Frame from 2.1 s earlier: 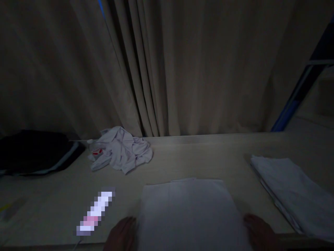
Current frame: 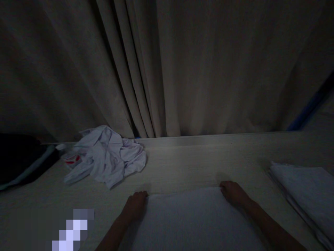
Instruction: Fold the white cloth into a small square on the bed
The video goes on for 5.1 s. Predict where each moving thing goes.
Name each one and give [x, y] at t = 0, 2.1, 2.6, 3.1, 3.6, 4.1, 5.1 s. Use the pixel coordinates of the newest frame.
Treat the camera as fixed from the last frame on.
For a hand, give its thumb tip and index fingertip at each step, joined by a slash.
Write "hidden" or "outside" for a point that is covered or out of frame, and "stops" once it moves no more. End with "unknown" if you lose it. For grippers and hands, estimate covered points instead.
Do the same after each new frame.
flat white cloth: [190, 223] [193, 244] [193, 244] [187, 242] [197, 247] [192, 216] [187, 203]

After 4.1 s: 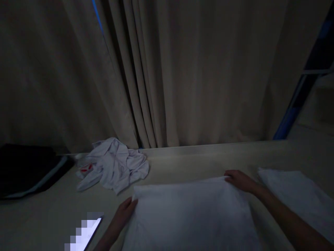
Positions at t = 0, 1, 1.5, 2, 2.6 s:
flat white cloth: [190, 216] [187, 208] [190, 222] stops
left hand: [138, 198]/[140, 201] [166, 189]/[162, 180] unknown
right hand: [227, 178]/[226, 180] [200, 179]/[202, 172] unknown

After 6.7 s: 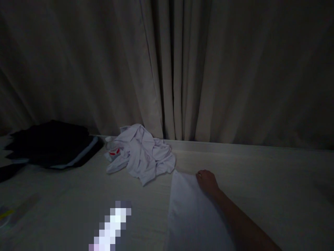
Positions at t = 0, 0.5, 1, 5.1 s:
flat white cloth: [196, 216] [196, 207] [197, 208] [197, 231]
right hand: [197, 175]/[197, 175] [208, 175]/[208, 180] [212, 174]/[211, 179] [208, 172]/[206, 174]

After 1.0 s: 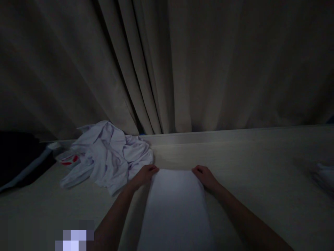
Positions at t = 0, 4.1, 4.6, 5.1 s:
flat white cloth: [176, 213] [176, 239] [179, 236] [181, 236]
right hand: [193, 169]/[193, 174] [189, 167]/[188, 169] [191, 167]/[192, 170] [184, 186]/[186, 175]

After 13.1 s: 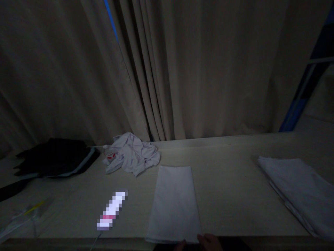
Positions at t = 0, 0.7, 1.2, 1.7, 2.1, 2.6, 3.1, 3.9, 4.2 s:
flat white cloth: hidden [180, 216] [180, 210] [181, 204] stops

